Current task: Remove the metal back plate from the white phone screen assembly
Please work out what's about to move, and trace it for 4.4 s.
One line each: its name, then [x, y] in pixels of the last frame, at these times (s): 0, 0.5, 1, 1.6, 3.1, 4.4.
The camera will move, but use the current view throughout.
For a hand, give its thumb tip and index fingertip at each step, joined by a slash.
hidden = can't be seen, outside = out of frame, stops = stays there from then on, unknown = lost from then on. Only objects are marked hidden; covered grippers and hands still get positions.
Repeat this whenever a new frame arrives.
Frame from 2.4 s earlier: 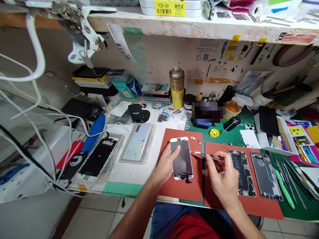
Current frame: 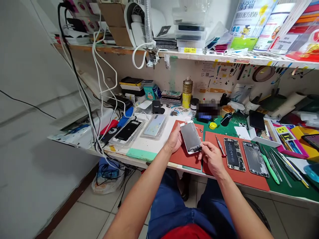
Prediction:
white phone screen assembly: [191, 137] [190, 145] [189, 153] [179, 140] [180, 139] [182, 139]
metal back plate: [191, 137] [190, 144] [189, 153] [179, 139] stops
left hand: [181, 122]/[188, 125] [184, 128]/[197, 142] [187, 139]/[202, 142] [173, 132]/[186, 132] [172, 132]/[187, 134] [176, 132]/[187, 135]
right hand: [202, 143]/[199, 146] [205, 147]/[203, 148] [198, 136]/[197, 141] [189, 153]/[188, 154] [187, 154]/[185, 153] [185, 155]/[186, 159]

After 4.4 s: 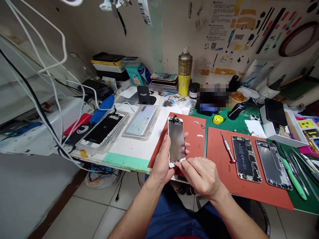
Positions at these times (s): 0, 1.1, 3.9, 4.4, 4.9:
white phone screen assembly: [176, 141] [174, 141] hidden hidden [166, 141]
metal back plate: [176, 141] [174, 140] hidden hidden [166, 141]
metal tweezers: hidden hidden [301, 164] [316, 165] [266, 193]
left hand: [168, 133]/[185, 134] [168, 136]/[170, 127] unknown
right hand: [181, 166]/[183, 171] [182, 166]/[182, 175] [299, 168]/[295, 173] [312, 171]/outside [274, 194]/[250, 174]

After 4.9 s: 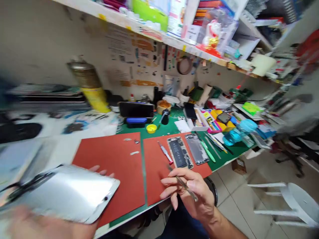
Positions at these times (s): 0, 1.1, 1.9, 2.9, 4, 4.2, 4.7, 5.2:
white phone screen assembly: [67, 193] [58, 205] [49, 208] stops
metal back plate: [67, 193] [58, 204] [49, 208] stops
metal tweezers: [183, 185] [124, 238] outside outside outside outside outside outside
left hand: [17, 197]/[67, 169] outside/[62, 179] outside/[58, 183] outside/[57, 185] outside/[55, 189] outside/[54, 187] outside/[60, 185] outside/[58, 185]
right hand: [185, 183]/[171, 175] [124, 235]/[106, 230] outside/[98, 235] outside/[96, 236] [118, 238]/[103, 233] [118, 236]/[102, 231] [117, 237]/[101, 232] [113, 237]/[97, 233]

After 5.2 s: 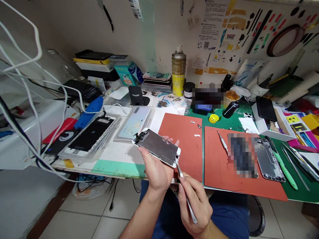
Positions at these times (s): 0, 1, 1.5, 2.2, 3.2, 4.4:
white phone screen assembly: [158, 147] [157, 147] [163, 149] [170, 151] stops
metal back plate: [158, 147] [157, 147] [162, 149] [169, 150] stops
metal tweezers: [185, 190] [225, 200] [301, 161] hidden hidden hidden
right hand: [184, 188]/[181, 178] [219, 201]/[216, 187] [307, 179]/[293, 166] [209, 177]/[206, 177] [185, 172]/[186, 173] [181, 181]/[185, 178]

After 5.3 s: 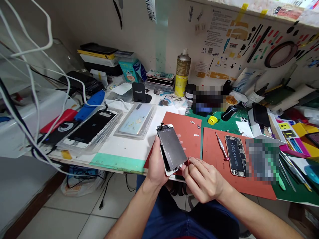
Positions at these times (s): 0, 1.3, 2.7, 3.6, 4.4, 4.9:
white phone screen assembly: [169, 151] [169, 150] [170, 143] [168, 151] stops
metal back plate: [172, 148] [173, 151] [174, 164] [200, 151] stops
left hand: [158, 134]/[176, 134] [159, 136]/[176, 133] [156, 134]/[178, 134] [157, 135]/[173, 132] [157, 135]/[171, 133] [155, 138]/[169, 132]
right hand: [184, 171]/[184, 170] [184, 153]/[183, 161] [185, 159]/[186, 172] [220, 166]/[217, 155] [223, 168]/[215, 157] [221, 168]/[216, 159]

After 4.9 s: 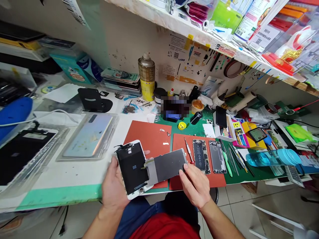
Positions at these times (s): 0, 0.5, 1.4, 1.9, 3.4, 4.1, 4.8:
metal back plate: [167, 167] [169, 169] [176, 176] [177, 183] [176, 189] stops
left hand: [118, 158]/[136, 147] [121, 150]/[127, 147] [168, 174]/[178, 167] [167, 184]/[178, 183] [164, 191]/[176, 190] [164, 190]/[175, 190] [161, 194]/[173, 190]
right hand: [184, 178]/[179, 173] [189, 177]/[185, 173] [195, 188]/[185, 197] [185, 185]/[179, 182] [183, 192]/[175, 190] stops

